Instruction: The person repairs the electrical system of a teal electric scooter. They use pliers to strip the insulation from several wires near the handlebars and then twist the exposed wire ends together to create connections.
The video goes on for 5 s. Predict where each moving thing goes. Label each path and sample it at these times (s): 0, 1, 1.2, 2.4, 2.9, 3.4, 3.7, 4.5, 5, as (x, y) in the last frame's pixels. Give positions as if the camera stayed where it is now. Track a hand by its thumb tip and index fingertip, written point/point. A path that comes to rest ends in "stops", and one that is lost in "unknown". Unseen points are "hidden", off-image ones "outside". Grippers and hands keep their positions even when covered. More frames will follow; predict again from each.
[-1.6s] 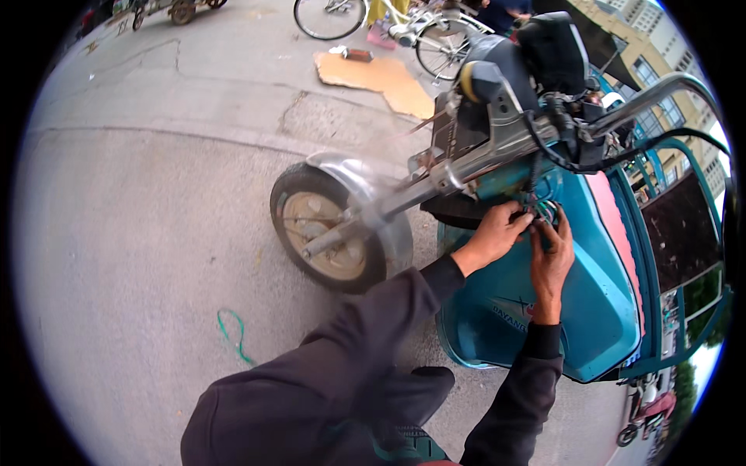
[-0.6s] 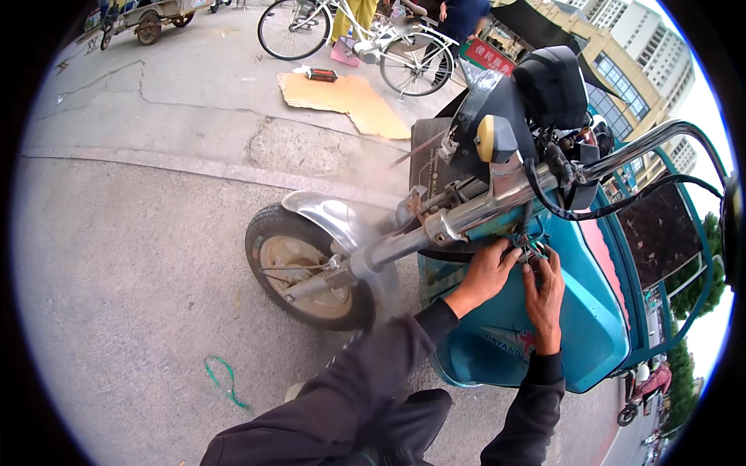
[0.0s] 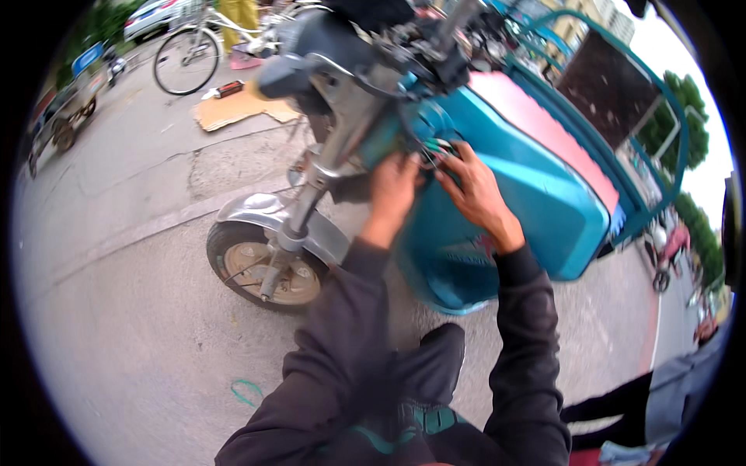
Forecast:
bundle of colored wires: (432, 151) (437, 153) (442, 153) (445, 156) (452, 160) (429, 151) (427, 150) stops
left hand: (417, 155)/(424, 156) (424, 160)/(429, 161) (431, 164)/(435, 160) (430, 155)/(439, 161) (432, 160)/(435, 169) (414, 153)/(417, 155) (414, 161)/(400, 154) (414, 159)/(421, 160) (408, 160)/(413, 163)
right hand: (443, 176)/(444, 164) (447, 173)/(445, 163) (448, 171)/(447, 163) (452, 175)/(448, 163) (451, 183)/(454, 171) (443, 177)/(444, 165) (448, 177)/(440, 167) (457, 154)/(449, 142) (455, 155)/(447, 142)

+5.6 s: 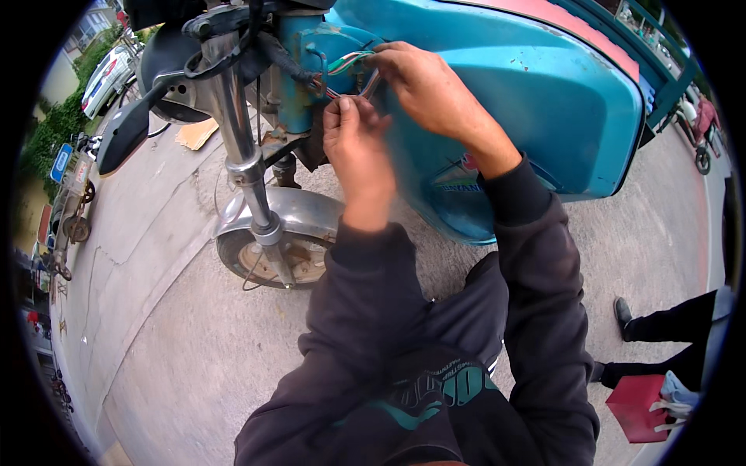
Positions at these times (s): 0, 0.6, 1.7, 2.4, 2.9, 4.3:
bundle of colored wires: (349, 75) (341, 74) (343, 73) (361, 85) (370, 79) (365, 81)
left hand: (341, 101)/(352, 101) (387, 100)/(374, 81) (349, 97)/(348, 86) (354, 98)/(357, 104) (362, 94)/(360, 95) (357, 93)/(354, 103)
right hand: (387, 70)/(371, 61) (373, 89)/(364, 76) (361, 89)/(361, 81) (368, 107)/(366, 89) (381, 99)/(382, 95) (387, 96)/(397, 98)

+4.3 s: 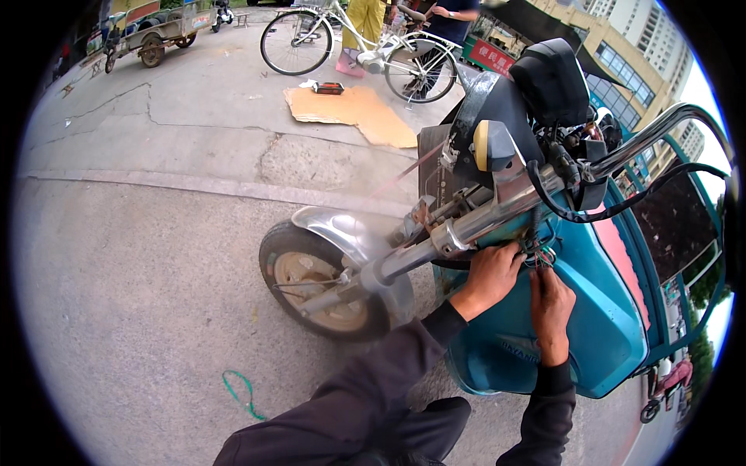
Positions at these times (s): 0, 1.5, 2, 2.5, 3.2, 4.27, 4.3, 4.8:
right hand: (540, 274)/(545, 281) (538, 273)/(539, 268) (535, 276)/(535, 274) (537, 282)/(538, 275) (549, 275)/(550, 271) (535, 271)/(537, 262) (535, 271)/(537, 263) (537, 271)/(539, 267)

